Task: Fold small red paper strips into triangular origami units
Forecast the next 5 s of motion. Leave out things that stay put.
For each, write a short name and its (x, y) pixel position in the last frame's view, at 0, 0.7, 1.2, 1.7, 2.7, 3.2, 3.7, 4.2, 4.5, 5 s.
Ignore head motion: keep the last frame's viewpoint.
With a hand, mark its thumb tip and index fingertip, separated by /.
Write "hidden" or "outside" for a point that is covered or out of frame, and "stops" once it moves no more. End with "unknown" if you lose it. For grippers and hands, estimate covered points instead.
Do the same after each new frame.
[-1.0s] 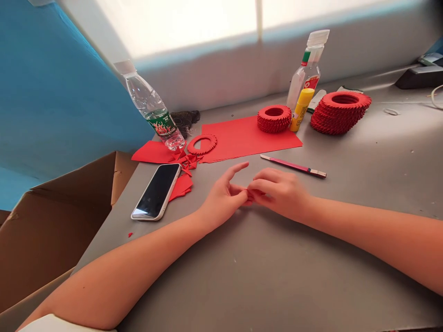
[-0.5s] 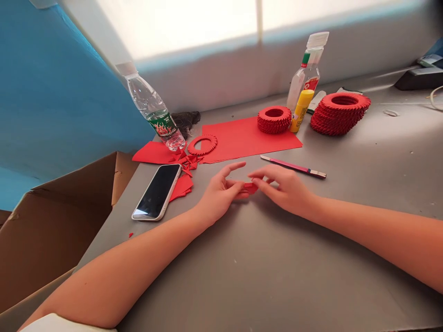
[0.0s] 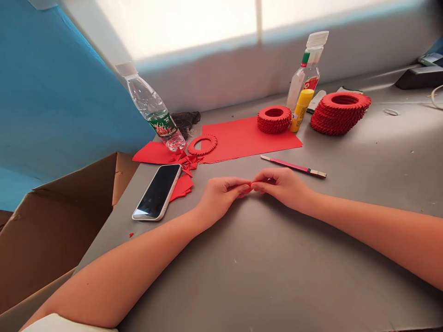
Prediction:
small folded red paper unit: (249, 187) (250, 188) (249, 189) (248, 182) (248, 182) (247, 191) (249, 181) (221, 175) (214, 143) (223, 155)
red origami piece of nested triangles: hidden hidden hidden hidden hidden hidden hidden hidden (182, 152) (217, 155)
left hand: (250, 187)/(254, 185) (252, 186)/(249, 186) (249, 182)/(249, 174) (246, 184)/(248, 172) (247, 185)/(252, 174) (247, 193)/(255, 172) (205, 152)/(209, 139) (187, 157)/(185, 152) (184, 153)/(182, 149) (217, 158)/(223, 153)
right hand: (254, 185)/(253, 189) (256, 186)/(251, 185) (257, 185)/(247, 189) (255, 182)/(249, 183) (256, 183)/(255, 185) (253, 190)/(250, 195) (252, 181)/(251, 185) (219, 170)/(222, 173) (209, 147)/(211, 138) (223, 154)/(224, 152)

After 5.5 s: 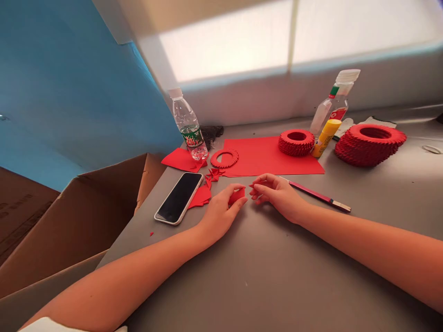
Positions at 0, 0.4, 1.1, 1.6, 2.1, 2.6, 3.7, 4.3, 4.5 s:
small folded red paper unit: (253, 189) (250, 193) (254, 198) (255, 199) (256, 200) (249, 195) (250, 197) hidden hidden
red origami piece of nested triangles: (237, 195) (239, 196) (239, 200) (240, 201) (241, 203) (238, 198) (243, 200) (238, 197) (225, 208)
left hand: (246, 198)/(245, 189) (245, 201)/(246, 191) (246, 204)/(247, 194) (246, 205)/(247, 195) (245, 207)/(249, 198) (241, 203)/(244, 191) (245, 205)/(248, 193) (241, 202)/(242, 191) (227, 212)/(230, 201)
right hand: (256, 185)/(255, 185) (252, 194)/(253, 195) (253, 201)/(254, 200) (255, 202)/(254, 201) (253, 203)/(253, 202) (253, 193)/(252, 198) (249, 197)/(251, 205) (251, 188)/(251, 198) (234, 182)/(230, 179)

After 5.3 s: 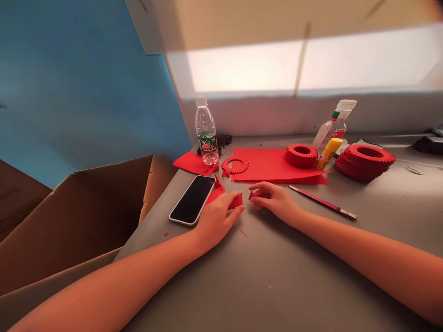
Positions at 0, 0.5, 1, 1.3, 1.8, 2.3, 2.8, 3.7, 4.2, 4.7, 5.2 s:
red origami piece of nested triangles: (237, 201) (239, 205) (241, 207) (241, 207) (241, 208) (241, 208) (242, 209) (243, 211) (237, 205) (242, 208) (244, 211)
small folded red paper unit: (251, 196) (248, 203) (247, 203) (248, 203) (248, 204) (248, 204) (248, 204) (250, 203) (247, 200) (248, 204) (248, 206)
left hand: (242, 206)/(242, 193) (243, 209)/(245, 197) (244, 212)/(246, 200) (244, 213)/(246, 201) (244, 214)/(245, 204) (244, 214)/(246, 203) (244, 214)/(245, 204) (246, 216)/(247, 207) (241, 209)/(243, 194) (243, 213)/(245, 197) (245, 217)/(249, 203)
right hand: (253, 199)/(250, 191) (251, 205)/(247, 203) (250, 207)/(247, 207) (250, 206)/(248, 207) (251, 208)/(249, 208) (251, 208)/(249, 209) (252, 208)/(249, 209) (250, 206)/(253, 204) (250, 201)/(250, 208) (250, 206)/(252, 214) (250, 211)/(254, 217)

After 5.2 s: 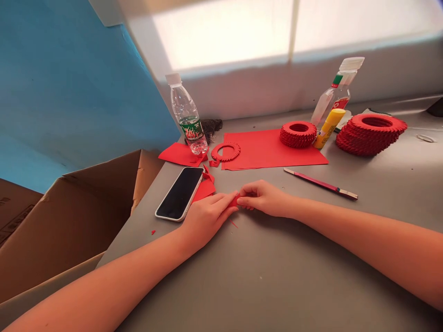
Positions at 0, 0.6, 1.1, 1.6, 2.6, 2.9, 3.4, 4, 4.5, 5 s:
red origami piece of nested triangles: (234, 202) (236, 203) (233, 198) (238, 206) (222, 191) (223, 193) (224, 195) (226, 197) (225, 196) (228, 199)
small folded red paper unit: hidden hidden hidden (207, 174) (237, 183) (234, 185) (231, 190) (233, 192) (232, 190) (233, 194)
left hand: (234, 208)/(239, 193) (237, 209)/(242, 194) (235, 206)/(236, 193) (239, 214)/(240, 201) (227, 195)/(228, 183) (229, 197)/(229, 184) (229, 198)/(230, 185) (231, 201)/(233, 187) (230, 200)/(229, 185) (230, 203)/(233, 189)
right hand: (240, 202)/(245, 207) (239, 204)/(247, 209) (237, 189)/(243, 199) (209, 182)/(210, 180) (238, 179)/(238, 183) (236, 184)/(238, 185) (233, 190)/(233, 194) (233, 193)/(235, 199) (234, 188)/(238, 195) (233, 197)/(236, 202)

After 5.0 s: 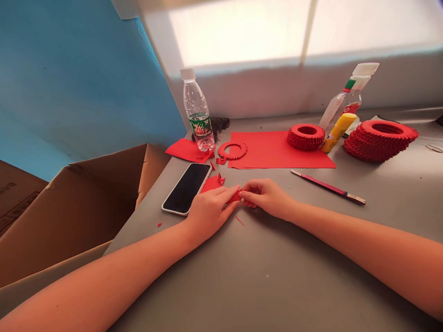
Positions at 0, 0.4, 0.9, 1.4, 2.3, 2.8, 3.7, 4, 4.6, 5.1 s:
red origami piece of nested triangles: (235, 196) (238, 197) (241, 203) (234, 195) (239, 200) (237, 197) (242, 203) (241, 203) (235, 192) (232, 191)
small folded red paper unit: (221, 179) (221, 179) (216, 182) (252, 187) (248, 197) (246, 197) (247, 201) hidden hidden hidden
small folded red paper unit: hidden hidden hidden hidden (220, 162) (220, 162) (220, 162) (220, 162) (218, 162) (230, 166)
left hand: (237, 200)/(240, 187) (239, 203)/(243, 191) (245, 212)/(247, 190) (239, 202)/(243, 185) (242, 205)/(244, 192) (240, 201)/(241, 188) (241, 208)/(245, 193) (241, 207)/(245, 193) (239, 198)/(236, 186) (238, 196)/(239, 180)
right hand: (240, 194)/(243, 200) (242, 182)/(245, 193) (217, 184)/(219, 185) (257, 189)/(252, 183) (253, 201)/(250, 201) (250, 196)/(250, 194) (247, 201)/(249, 208) (245, 201)/(249, 208) (224, 162)/(219, 162) (230, 167)/(227, 168)

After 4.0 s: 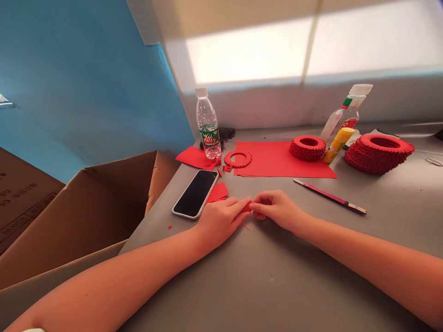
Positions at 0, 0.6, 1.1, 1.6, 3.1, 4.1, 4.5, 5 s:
red origami piece of nested triangles: (247, 207) (242, 197) (239, 196) (238, 196) (239, 199) (247, 210) stops
small folded red paper unit: (227, 169) (225, 170) (235, 173) (250, 185) (250, 197) (252, 204) hidden hidden
left hand: (247, 212)/(250, 199) (246, 203)/(242, 192) (245, 201)/(245, 186) (244, 201)/(245, 189) (245, 204)/(244, 193) (250, 216)/(250, 202) (247, 213)/(249, 192) (247, 216)/(249, 200)
right hand: (251, 206)/(254, 213) (230, 170)/(225, 170) (236, 174)/(233, 175) (254, 189)/(249, 185) (253, 197)/(253, 200) (252, 209)/(258, 215) (252, 204)/(253, 212) (253, 205)/(256, 214)

